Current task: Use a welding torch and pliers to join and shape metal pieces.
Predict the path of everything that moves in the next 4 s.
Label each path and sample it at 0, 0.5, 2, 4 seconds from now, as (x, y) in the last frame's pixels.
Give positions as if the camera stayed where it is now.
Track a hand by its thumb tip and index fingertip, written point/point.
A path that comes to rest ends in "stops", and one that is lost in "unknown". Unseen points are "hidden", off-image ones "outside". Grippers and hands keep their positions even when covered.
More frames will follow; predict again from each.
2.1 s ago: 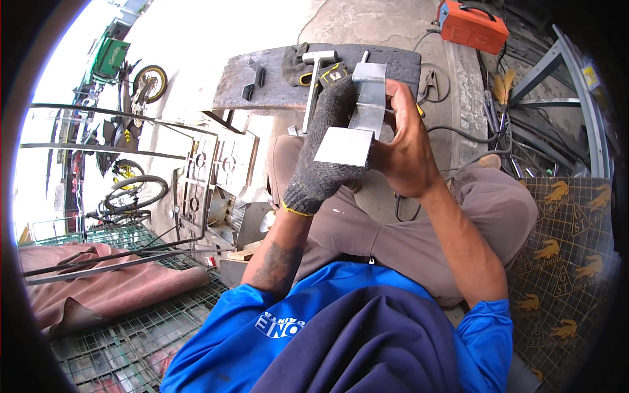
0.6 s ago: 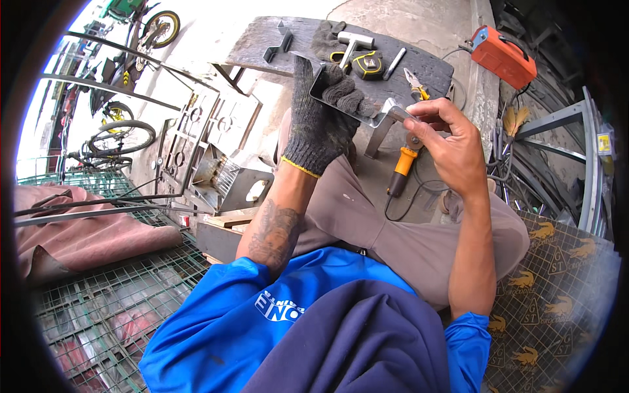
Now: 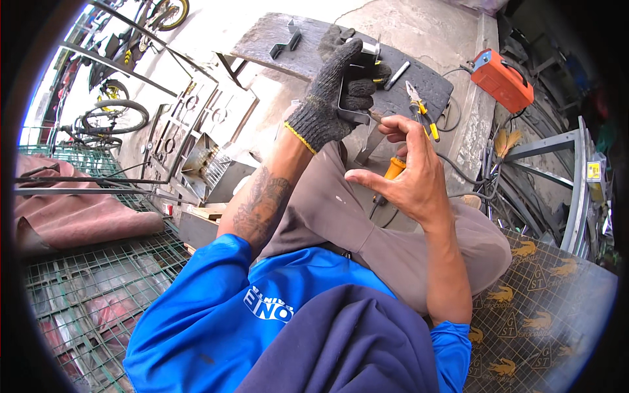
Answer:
bent sheet-metal bracket: (346, 90) (376, 103) (481, 126) (510, 180)
left hand: (351, 42)/(376, 65) (372, 61)/(388, 83) (264, 78)/(255, 83) (219, 101)/(219, 97)
right hand: (354, 168)/(382, 129) (392, 126)/(389, 122) (478, 112)/(476, 123) (517, 150)/(513, 155)

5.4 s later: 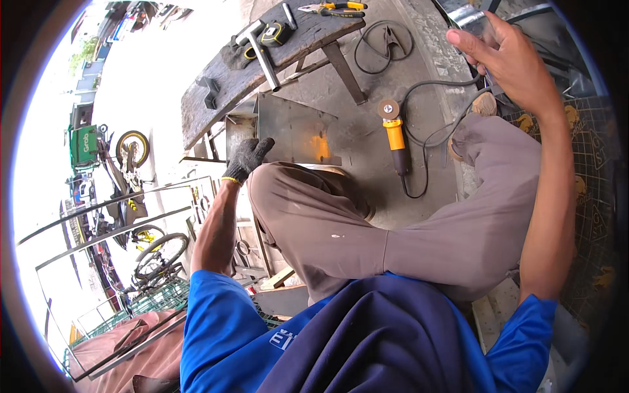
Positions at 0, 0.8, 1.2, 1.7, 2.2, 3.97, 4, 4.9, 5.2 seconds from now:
bent sheet-metal bracket: (472, 24) (434, 34) (468, 48) (481, 53) (463, 88) (337, 119) stops
sheet-metal box with semicircular cutout: (293, 133) (324, 144) (324, 146) (341, 143) (350, 138) (355, 138) stops
left hand: (272, 142)/(266, 152) (295, 153)/(296, 153) (293, 138)/(294, 141) (317, 121)/(315, 130) (331, 110)/(326, 109) (320, 140)/(315, 140) stops
right hand: (452, 40)/(465, 34) (419, 57)/(445, 46) (446, 58)/(466, 57) (474, 73)/(494, 81) (467, 105)/(468, 81) (359, 105)/(361, 98) stops

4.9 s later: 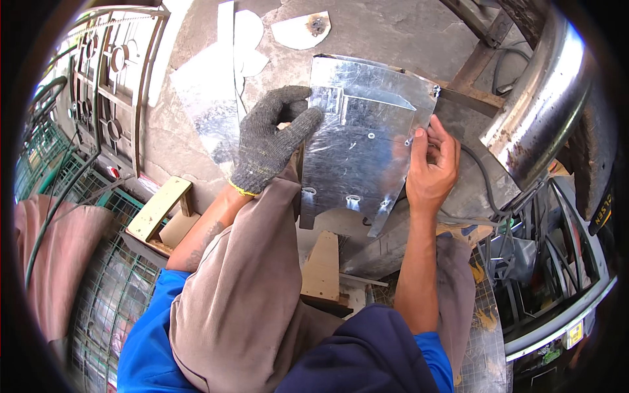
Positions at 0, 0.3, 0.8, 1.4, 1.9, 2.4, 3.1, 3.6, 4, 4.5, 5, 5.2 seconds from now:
left hand: (313, 116)/(306, 96) (315, 117)/(306, 97) (313, 111)/(304, 98) (311, 116)/(303, 101) (314, 113)/(306, 99) (319, 111)/(307, 98) (315, 104)/(303, 93) (316, 103)/(302, 88) (319, 110)/(321, 96) (315, 117)/(325, 98) (314, 99)/(323, 92) (312, 101)/(322, 93)
right hand: (419, 133)/(431, 119) (421, 133)/(434, 119) (413, 136)/(428, 121) (419, 129)/(428, 122) (422, 121)/(422, 123) (425, 120)/(425, 123) (422, 121)/(423, 127) (420, 120)/(423, 127) (420, 120)/(424, 128) (422, 118)/(426, 126) (425, 109)/(430, 111) (419, 109)/(424, 109)

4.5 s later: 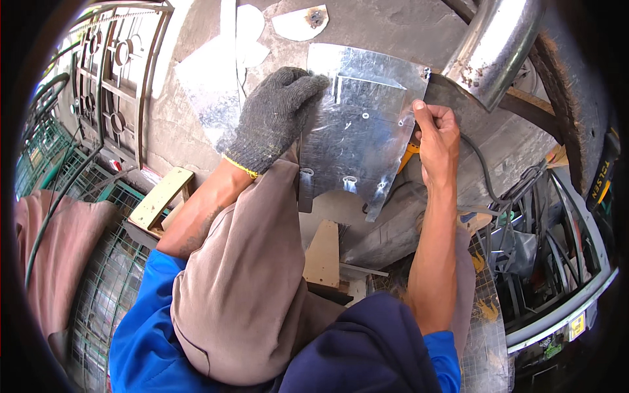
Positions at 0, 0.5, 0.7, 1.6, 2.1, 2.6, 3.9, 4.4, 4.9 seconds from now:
bent sheet-metal bracket: (370, 90) (372, 86) (368, 82) (366, 81) (370, 88) (369, 92) (361, 134) stops
left hand: (314, 101)/(323, 83) (312, 83)/(321, 77) (311, 86)/(320, 78) (307, 87)/(320, 76) (310, 99)/(320, 83) (310, 100)/(322, 84) (308, 128)/(301, 111) (307, 131)/(299, 121) (309, 130)/(301, 119)
right hand: (417, 103)/(421, 111) (420, 94)/(426, 97) (414, 94)/(419, 96) (414, 97)/(418, 101) (416, 101)/(418, 105) (418, 103)/(421, 106) (409, 142)/(412, 138) stops

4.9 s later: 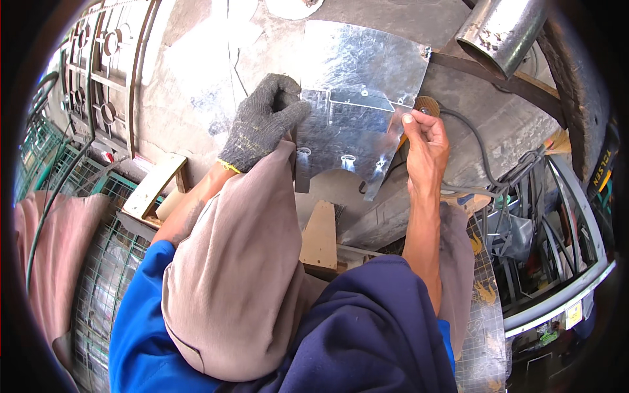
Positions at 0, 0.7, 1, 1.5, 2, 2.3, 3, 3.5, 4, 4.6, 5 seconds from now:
bent sheet-metal bracket: (358, 107) (361, 97) (360, 96) (361, 94) (363, 92) (364, 91) (370, 90) (371, 91) (368, 93) (370, 77) (371, 74)
left hand: (304, 108)/(295, 97) (306, 98)/(302, 81) (303, 95)/(299, 77) (305, 96)/(300, 77) (308, 95)/(304, 78) (306, 93)/(303, 76) (315, 94)/(303, 66) (316, 95)/(305, 69) (312, 94)/(303, 74) (310, 80)/(304, 63) (310, 71)/(303, 55)
right hand: (406, 116)/(409, 113) (412, 107)/(414, 106) (410, 105)/(413, 105) (410, 103)/(413, 105) (411, 105)/(414, 105) (410, 105)/(414, 105) (419, 107)/(422, 108) (419, 108)/(423, 107) (415, 105)/(419, 106) (420, 91)/(424, 92) (420, 87)/(423, 88)

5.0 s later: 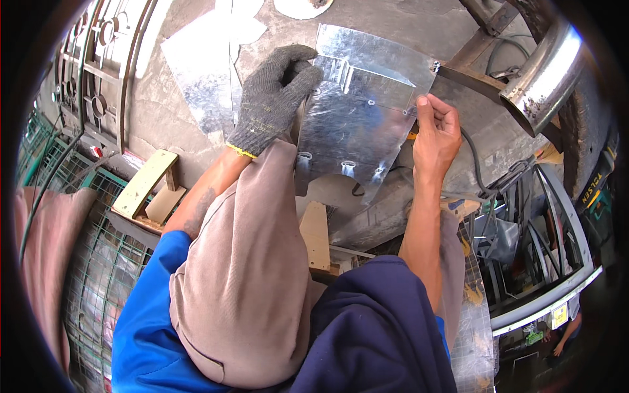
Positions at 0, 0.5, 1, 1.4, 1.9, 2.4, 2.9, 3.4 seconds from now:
bent sheet-metal bracket: (377, 82) (376, 82) (376, 84) (362, 84) (360, 84) (373, 82) (371, 85) (362, 85)
left hand: (317, 75)/(311, 57) (314, 80)/(307, 61) (314, 77)/(310, 57) (301, 77)/(300, 58) (305, 76)/(303, 60) (311, 80)/(304, 69) (310, 80)/(304, 69) (302, 75)/(297, 67)

